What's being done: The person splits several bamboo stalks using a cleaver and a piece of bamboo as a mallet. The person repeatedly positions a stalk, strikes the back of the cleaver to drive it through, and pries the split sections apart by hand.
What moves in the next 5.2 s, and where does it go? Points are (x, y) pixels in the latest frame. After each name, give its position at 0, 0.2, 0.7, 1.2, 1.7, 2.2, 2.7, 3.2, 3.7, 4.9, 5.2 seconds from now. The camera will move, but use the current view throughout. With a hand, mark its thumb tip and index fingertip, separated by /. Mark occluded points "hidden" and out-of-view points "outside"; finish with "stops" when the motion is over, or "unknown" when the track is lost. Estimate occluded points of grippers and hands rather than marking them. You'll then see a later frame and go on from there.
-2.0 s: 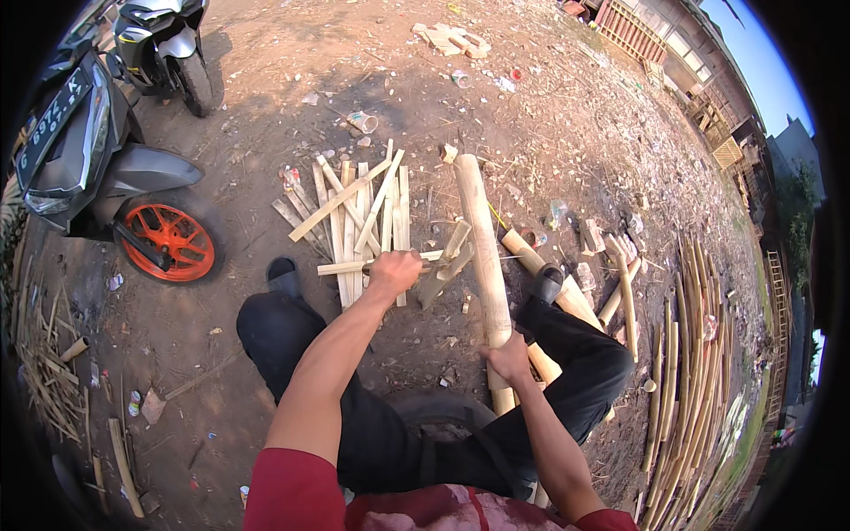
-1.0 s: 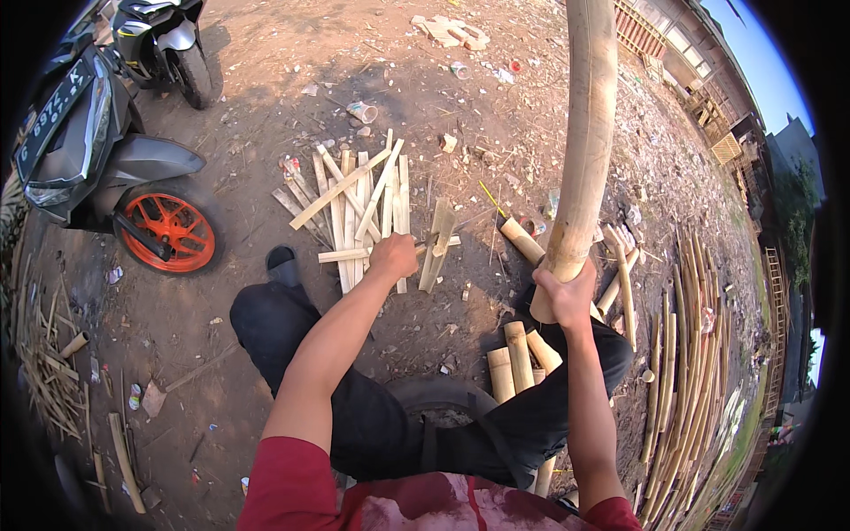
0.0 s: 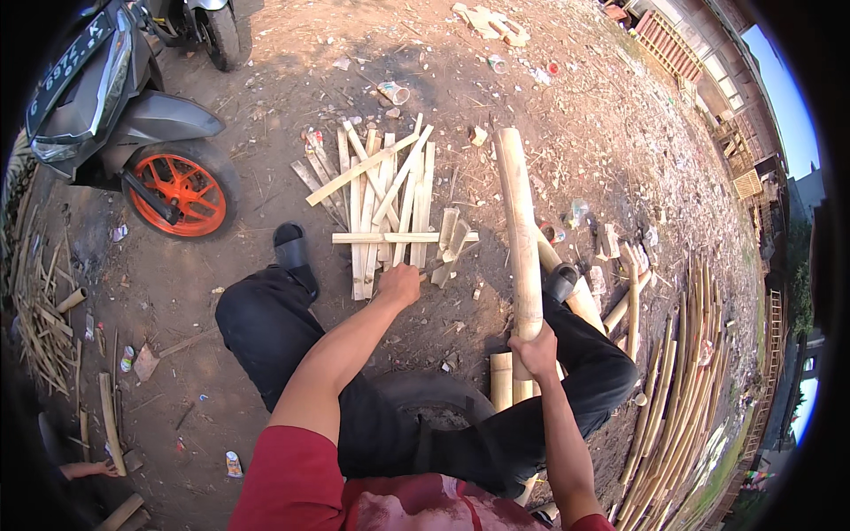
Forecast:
cleaver with wooden handle: (424, 276) (425, 275) (437, 275) (436, 275) (435, 280) (437, 280) (446, 284) (445, 286) (434, 271) (395, 280) (388, 283)
long bamboo pole mallet: (522, 246) (562, 221) (536, 255) (605, 244) (600, 238) (557, 255) (525, 293) (494, 318) (503, 311) (487, 269) (479, 346)
narrow bamboo strip: (454, 252) (455, 250) (473, 237) (475, 235) (464, 231) (471, 235) (484, 235) (484, 222) (514, 287) stops
narrow bamboo strip: (446, 239) (449, 238) (479, 235) (482, 232) (472, 220) (480, 225) (491, 226) (457, 207) (394, 270) stops
left hand: (410, 288)/(408, 283) (411, 287)/(410, 283) (426, 282)/(426, 284) (424, 284)/(424, 285) (421, 285)/(420, 284) (426, 281)/(425, 283) (434, 285)/(432, 286) (422, 290)/(420, 290) (420, 289)/(412, 282) (373, 301)/(362, 293) (366, 307)/(356, 300)
right hand: (514, 339)/(524, 326) (522, 328)/(531, 313) (508, 333)/(518, 324) (525, 319)/(533, 311) (534, 311)/(542, 306) (521, 332)/(528, 325) (507, 350)/(514, 343) (483, 375)/(490, 370) (488, 355)/(490, 354) (470, 347)/(492, 338) (513, 386)/(522, 373)

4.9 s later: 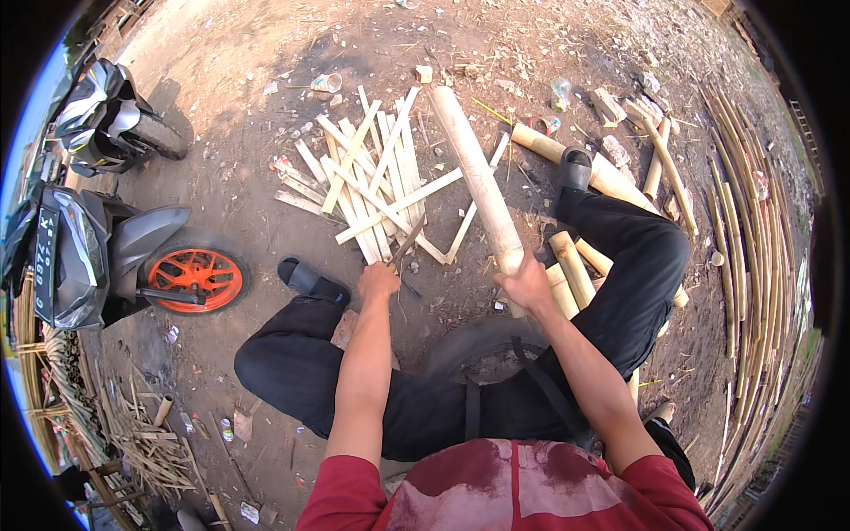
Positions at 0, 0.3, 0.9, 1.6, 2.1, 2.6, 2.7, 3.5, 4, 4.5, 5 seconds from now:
cleaver with wooden handle: (405, 247) (402, 252) (402, 260) (384, 227) (350, 183) (324, 153) (307, 152) (273, 193) (312, 142) (358, 151) (341, 141)
long bamboo pole mallet: (483, 192) (514, 271) (528, 295) (500, 216) (519, 226) stops
thick hollow bamboo section: (559, 292) (559, 292) (559, 292) (559, 292) (559, 292) (559, 292) (559, 292) (559, 292) (559, 292) (570, 307) (568, 277)
narrow bamboo strip: (478, 196) (478, 196) (478, 196) (478, 196) (463, 195) (397, 152) (384, 136) (370, 177) (370, 177) (370, 177) hidden
flat pale bamboo slat: (402, 203) (402, 203) (402, 203) (402, 203) (402, 203) (402, 203) (402, 203) (397, 195) (362, 167) (362, 167) hidden
left hand: (393, 276)/(382, 273) (392, 284)/(382, 282) (393, 291)/(382, 288) (394, 266)/(390, 272) (364, 227)/(356, 235) (342, 202)/(336, 213) (330, 202)/(325, 211) (300, 237)/(294, 243) (330, 199)/(325, 206) (367, 203)/(360, 210) (361, 189)/(359, 196)
right hand: (500, 278)/(521, 259) (563, 300)/(568, 281) (587, 302)/(583, 282) (486, 288)/(507, 267) (447, 284)/(464, 281) (403, 231)/(402, 226) (396, 209)/(397, 202) (401, 184)/(430, 186) (452, 239)/(469, 218) (544, 290)/(557, 269) (552, 241)/(569, 209)

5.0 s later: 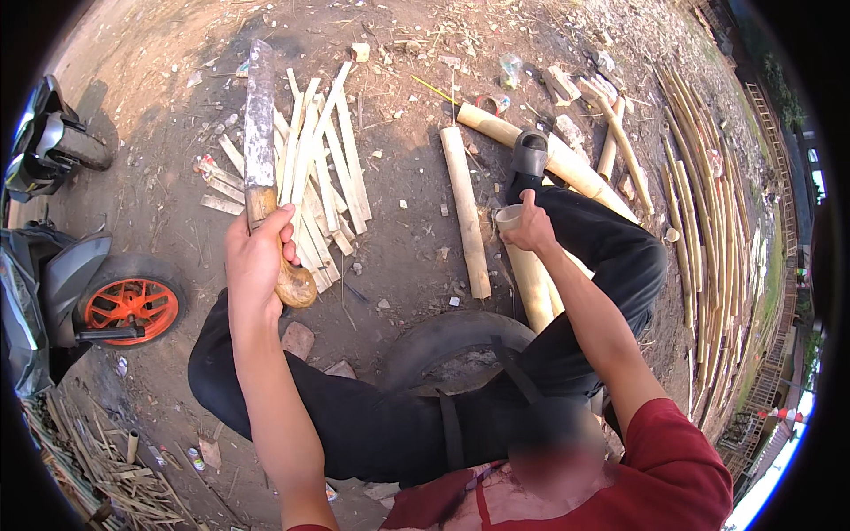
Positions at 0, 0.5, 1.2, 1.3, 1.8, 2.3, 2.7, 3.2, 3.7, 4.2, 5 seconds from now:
cleaver with wooden handle: (260, 146) (243, 165) (309, 129) (357, 109) (378, 132) (378, 128) (379, 123) (379, 119) (363, 130) (304, 132) (350, 137)
thick hollow bamboo section: (529, 272) (495, 107) (337, 178) (346, 169) (364, 154) (363, 146) (365, 131) (367, 133) (373, 138) (320, 182) (361, 204)
left hand: (289, 205)/(288, 214) (274, 242)/(274, 249) (305, 233)/(283, 236) (330, 225)/(305, 233) (356, 221)/(329, 228) (360, 228)/(329, 245) (358, 222)/(327, 237) (353, 230)/(324, 239) (328, 242)/(308, 236) (337, 177)/(323, 174) (314, 223)/(308, 210)
right hand: (509, 232)/(526, 197) (542, 94)/(607, 41) (352, 160)/(403, 98) (353, 161)/(401, 104) (356, 175)/(396, 118) (356, 182)/(396, 124) (385, 206)/(422, 135) (408, 202)/(441, 161) (460, 275)/(479, 263) outside unknown

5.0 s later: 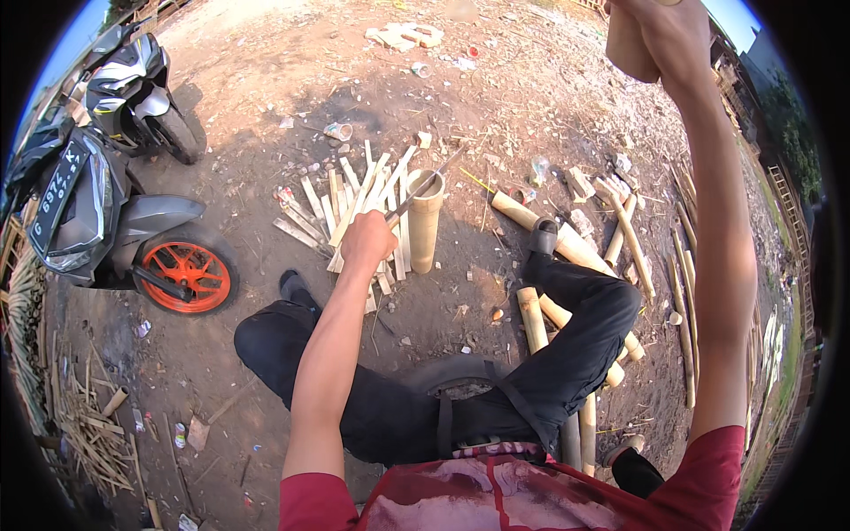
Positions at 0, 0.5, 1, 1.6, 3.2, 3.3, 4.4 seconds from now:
cleaver with wooden handle: (422, 190) (412, 192) (424, 196) (410, 218) (402, 228) (400, 229) (414, 233)
long bamboo pole mallet: (637, 29) (483, 119) outside (448, 161) (611, 62) (616, 66) (619, 52)
thick hollow bamboo section: (425, 222) (420, 215) (432, 220) (428, 219) (422, 221) (421, 221) (442, 203)
left hand: (387, 238)/(384, 231) (370, 237)/(364, 229) (388, 232)/(377, 226) (380, 240)/(373, 235) (372, 252)/(369, 247) (374, 252)/(371, 248) (404, 245)/(398, 242)
right hand: (571, 37)/(587, 22) (519, 214)/(525, 195) (646, 134)/(606, 90) (493, 243)/(503, 220) (566, 107)/(568, 102) (573, 103)/(574, 98) (578, 77)/(578, 71)

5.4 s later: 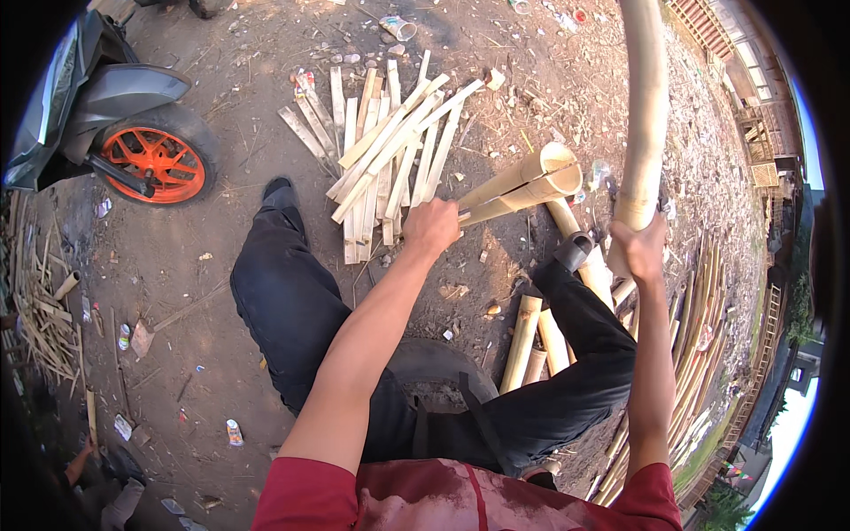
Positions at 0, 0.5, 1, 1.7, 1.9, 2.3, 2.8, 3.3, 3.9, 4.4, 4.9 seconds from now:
cleaver with wooden handle: (467, 216) (451, 206) (463, 218) (457, 218) (456, 219) (455, 210) (468, 195) (465, 209) (439, 216) (457, 225) (469, 200)
long bamboo pole mallet: (644, 133) (566, 162) (539, 204) (549, 196) (680, 142) (515, 208) (672, 147) (600, 129) (670, 191) (540, 169) (543, 246)
thick hollow bamboo section: (521, 186) (505, 175) (520, 184) (520, 180) (522, 176) (517, 164) (522, 144) (522, 137) (510, 149) (547, 239) (509, 275)
bamboo half shell: hidden hidden hidden hidden hidden hidden hidden hidden hidden (542, 192) (509, 124)
left hand: (449, 226)/(448, 216) (434, 219)/(431, 211) (447, 229)/(446, 224) (440, 227)/(441, 223) (439, 227)/(439, 223) (441, 212)/(442, 212) (457, 201)/(455, 202) (455, 219)/(452, 215) (428, 232)/(424, 223) (445, 230)/(446, 230) (448, 215)/(436, 210)
right hand: (616, 227)/(621, 215) (574, 266)/(584, 247) (538, 271)/(544, 259) (558, 266)/(569, 250) (626, 192)/(631, 183) (519, 273)/(529, 265) (637, 168)/(645, 159) (587, 226)/(595, 218) (644, 199)/(658, 188) (546, 268)/(547, 258) (526, 301)/(526, 295)

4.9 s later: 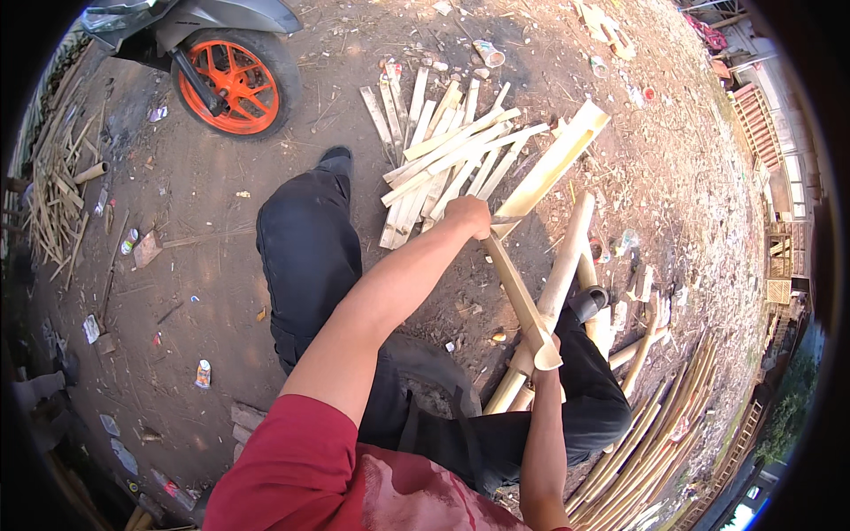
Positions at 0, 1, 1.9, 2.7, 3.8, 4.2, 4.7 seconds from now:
cleaver with wooden handle: (505, 220) (515, 142) (572, 238) (570, 243) (563, 255) (564, 267) (568, 253)
long bamboo pole mallet: (560, 279) (511, 274) stops
thick hollow bamboo section: (523, 299) (444, 294) (502, 249) (531, 245) (536, 247) (534, 244) (539, 241)
bamboo half shell: (552, 166) (526, 169) stops
left hand: (482, 228)/(472, 222) (472, 167)/(466, 164) (486, 243)/(476, 224) (486, 259)/(479, 244) (485, 264)/(476, 247) (487, 271)/(480, 250) (494, 260)/(485, 239)
right hand: (531, 329)/(531, 324) (427, 305)/(438, 307) (511, 262)/(487, 249) (511, 257)/(523, 253) (527, 281)/(550, 258) (445, 341)/(479, 341) (471, 332)/(473, 333)

